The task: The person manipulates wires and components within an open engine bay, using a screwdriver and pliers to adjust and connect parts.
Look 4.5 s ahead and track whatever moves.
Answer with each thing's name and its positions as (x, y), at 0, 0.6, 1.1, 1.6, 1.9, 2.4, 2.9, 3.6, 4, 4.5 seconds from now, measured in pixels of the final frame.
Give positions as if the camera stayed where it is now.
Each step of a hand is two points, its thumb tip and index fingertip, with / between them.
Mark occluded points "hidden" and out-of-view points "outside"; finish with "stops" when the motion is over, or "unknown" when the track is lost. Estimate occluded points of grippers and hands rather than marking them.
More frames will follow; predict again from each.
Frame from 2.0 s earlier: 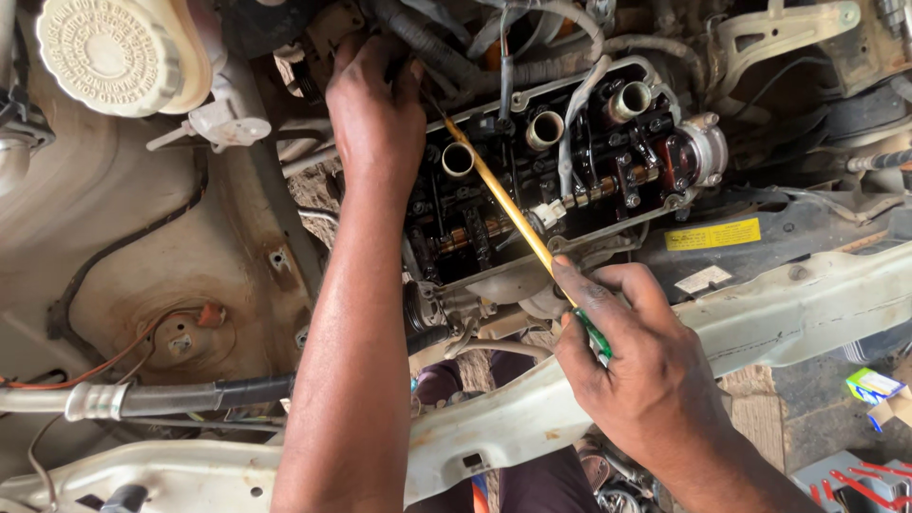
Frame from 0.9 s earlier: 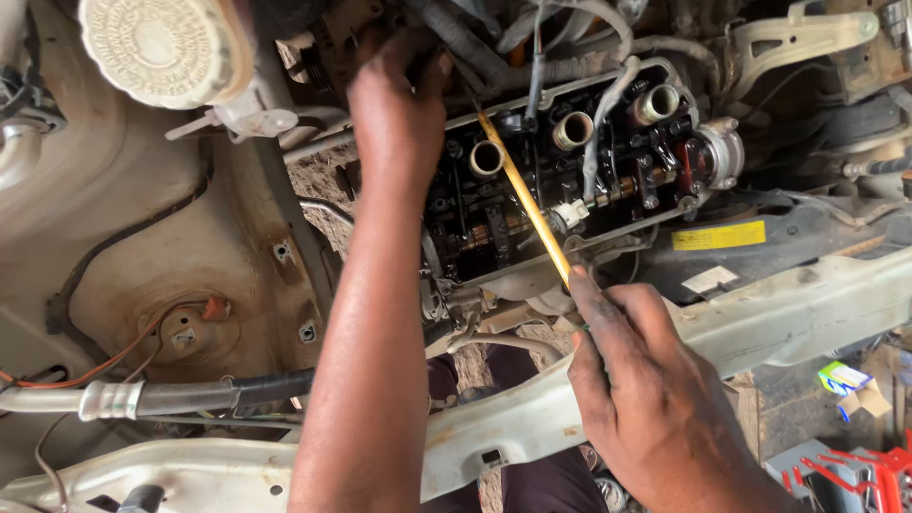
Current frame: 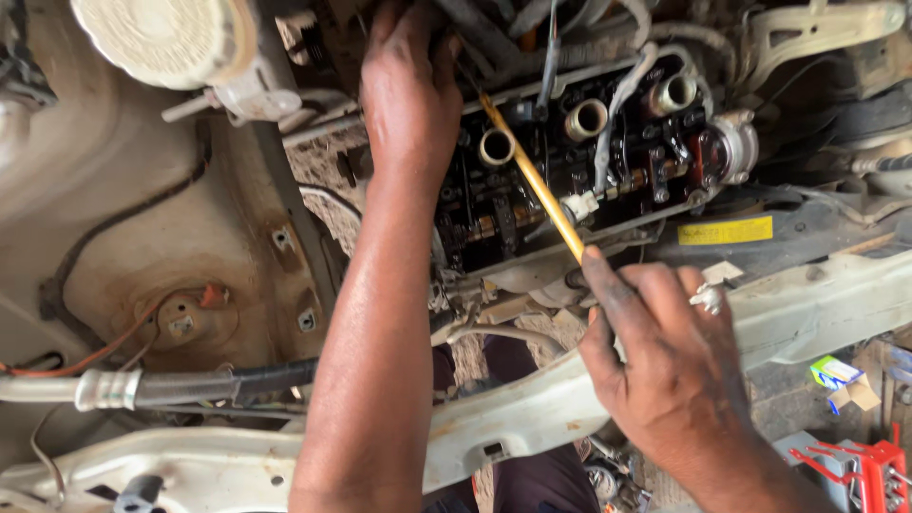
long yellow screwdriver shaft: (542, 192) (592, 232) (838, 248) outside (874, 111) (870, 83) (865, 91) (545, 235) (639, 158) hidden
green screwdriver handle: (680, 343) (713, 369) (850, 442) (906, 355) (889, 262) (874, 241) (870, 239) (670, 408) hidden hidden
grey wiring harness with connectors: (510, 63) (509, 61) (506, 60) (504, 57) (504, 57) (498, 63) (508, 65) (512, 64) (525, 65) (529, 66)
left hand: (443, 42)/(439, 9) (451, 41)/(439, 8) (510, 108)/(496, 73) (433, 104)/(419, 75) (368, 96)/(364, 81) (391, 108)/(393, 104) (377, 111)/(390, 81) (407, 97)/(408, 67) (407, 92)/(416, 74) (424, 87)/(415, 74)
right hand: (594, 319)/(596, 254) (667, 364)/(665, 285) (807, 428)/(831, 381) (873, 332)/(894, 324) (861, 238)/(873, 233) (840, 227)/(856, 222) (838, 236)/(852, 226) (644, 415)/(633, 333) (774, 262)/(752, 194) unknown

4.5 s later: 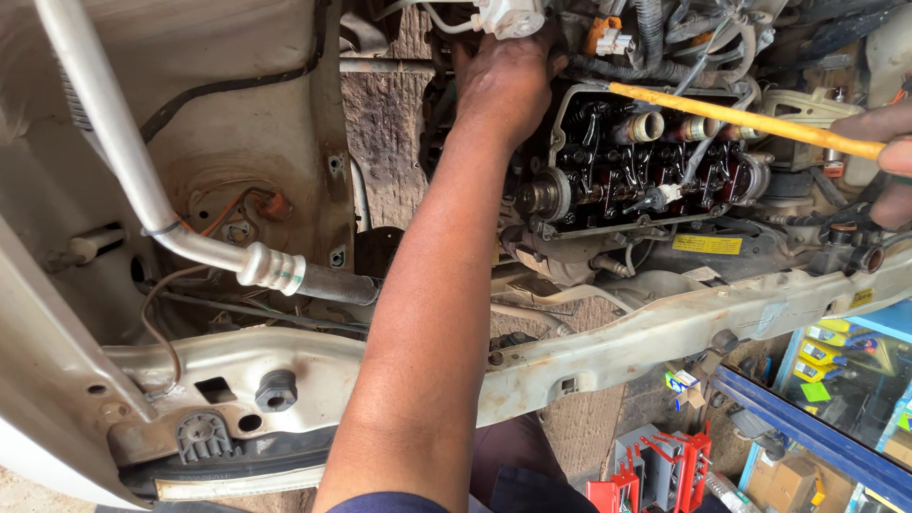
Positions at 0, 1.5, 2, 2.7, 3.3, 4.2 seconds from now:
long yellow screwdriver shaft: hidden (647, 211) (843, 189) (733, 207) (786, 112) (781, 121)
green screwdriver handle: hidden (710, 336) (830, 302) (833, 320) hidden hidden
grey wiring harness with connectors: (648, 68) (656, 56) (668, 48) (651, 51) (666, 58) (673, 65)
left hand: (559, 56)/(541, 42) (566, 41)/(569, 19) (619, 51)/(608, 18) (626, 67)/outside (604, 40)/outside (612, 49)/(648, 10)

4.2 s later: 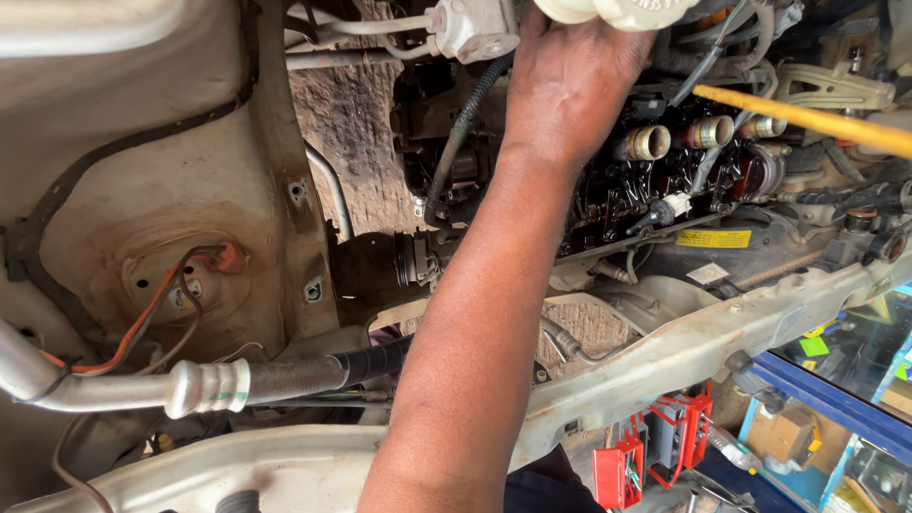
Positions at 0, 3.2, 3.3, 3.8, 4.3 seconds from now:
long yellow screwdriver shaft: (805, 120) (683, 201) (680, 202) (624, 206) (620, 211)
green screwdriver handle: hidden hidden hidden (744, 464) (760, 419)
grey wiring harness with connectors: (677, 57) (645, 82) (626, 88) (640, 39) (641, 63)
left hand: (606, 44)/outside (605, 58)/(601, 74) (585, 59)/(589, 66) (605, 62)/outside (606, 278)/(558, 287)
right hand: (803, 277)/(800, 240) (661, 346)/(684, 288) (667, 351)/(690, 294) (729, 445)/(716, 414) (744, 407)/(744, 374)

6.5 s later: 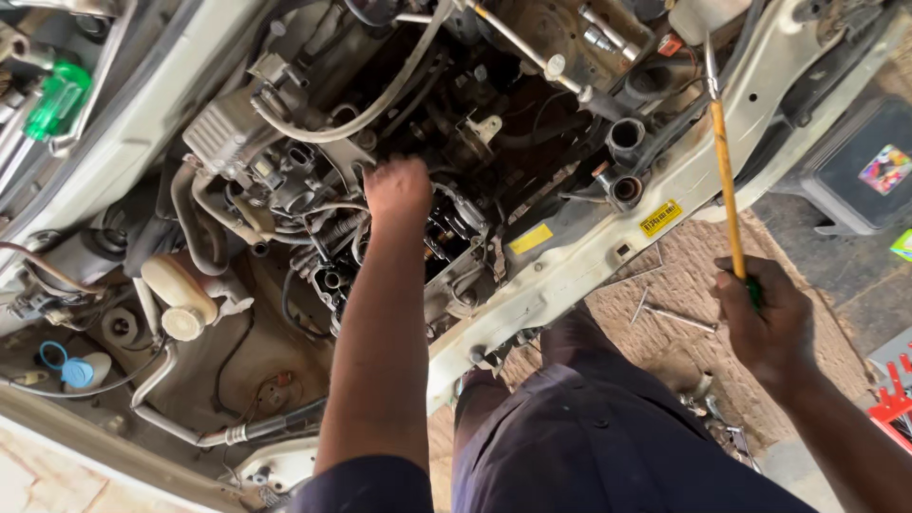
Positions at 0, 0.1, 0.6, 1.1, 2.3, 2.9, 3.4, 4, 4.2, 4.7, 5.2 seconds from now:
long yellow screwdriver shaft: (727, 182) (732, 182) (738, 150) (696, 216) (564, 327) (340, 291) (318, 281) (330, 271) (331, 269) (331, 270) (357, 238)
green screwdriver handle: (751, 292) (758, 288) (765, 258) (720, 336) (619, 427) (388, 357) (360, 350) (371, 340) (373, 338) (372, 340) (400, 282)
grey wiring harness with connectors: (368, 211) (360, 205) (344, 283) (278, 328) (291, 319) (348, 283) (335, 288) (308, 300) (311, 298) (319, 296) (305, 301)
left hand: (407, 179)/(404, 175) (406, 182)/(404, 183) (343, 291)/(336, 277) (278, 379)/(282, 358) (288, 271)/(282, 261) (307, 189)/(311, 188) (290, 196)/(301, 189) (255, 215)/(291, 205) (261, 213)/(289, 204) (272, 212)/(290, 202) (247, 222)/(290, 211)
right hand: (722, 278)/(719, 266) (729, 275)/(727, 263) (734, 248)/(733, 238) (687, 325)/(692, 314) (590, 423)/(596, 379) (373, 358)/(367, 323) (351, 350)/(341, 317) (364, 340)/(355, 306) (364, 338)/(357, 305) (364, 339)/(357, 306) (398, 288)/(387, 262)

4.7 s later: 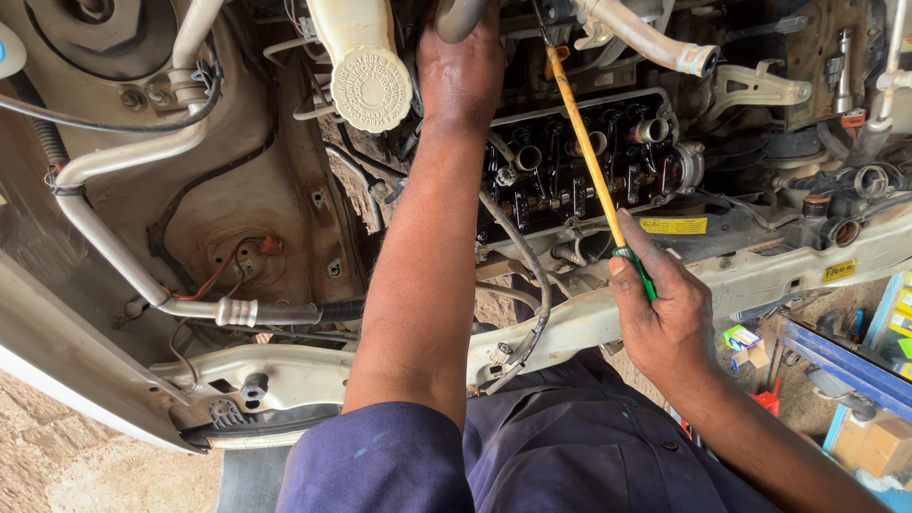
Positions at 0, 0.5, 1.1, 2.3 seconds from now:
long yellow screwdriver shaft: (586, 147) (622, 124) (605, 148) (580, 148)
green screwdriver handle: (638, 274) (697, 217) (670, 275) (630, 280)
left hand: outside/(485, 5) outside/(487, 19) outside/(478, 23) (483, 17)/(479, 1)
right hand: (615, 267)/(628, 218) (689, 222)/(682, 182) (645, 264)/(651, 218) (606, 269)/(618, 223)

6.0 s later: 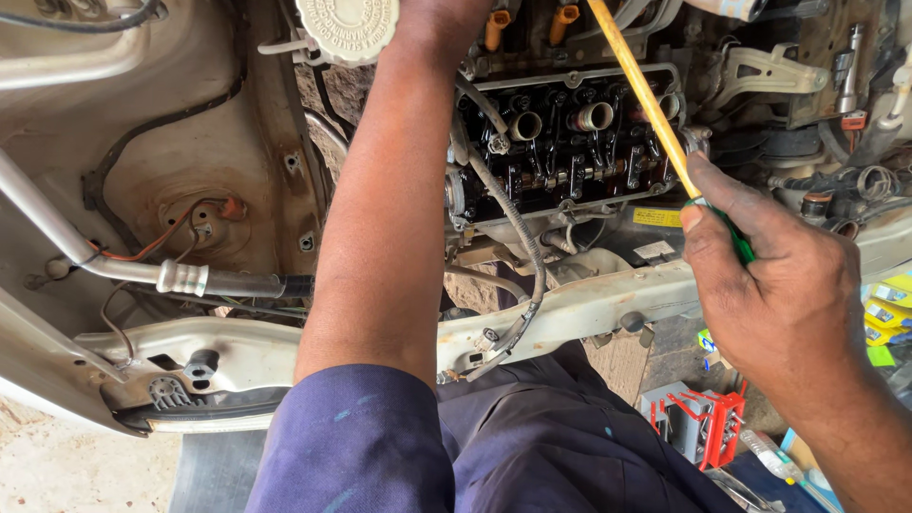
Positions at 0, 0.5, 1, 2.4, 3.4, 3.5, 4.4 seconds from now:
long yellow screwdriver shaft: (644, 97) (723, 70) (669, 145) (730, 285) (722, 309) (717, 308) (745, 350)
green screwdriver handle: (728, 232) (836, 154) (779, 282) (780, 411) (766, 425) (765, 425) (807, 487)
grey wiring harness with connectors: hidden hidden hidden (465, 125) (459, 71) (440, 73) (311, 90)
right hand: (690, 218)/(699, 165) (789, 158)/(775, 108) (751, 269)/(758, 215) (756, 393)/(779, 360) (746, 409)/(766, 376) (745, 408)/(765, 376) (776, 467)/(797, 433)

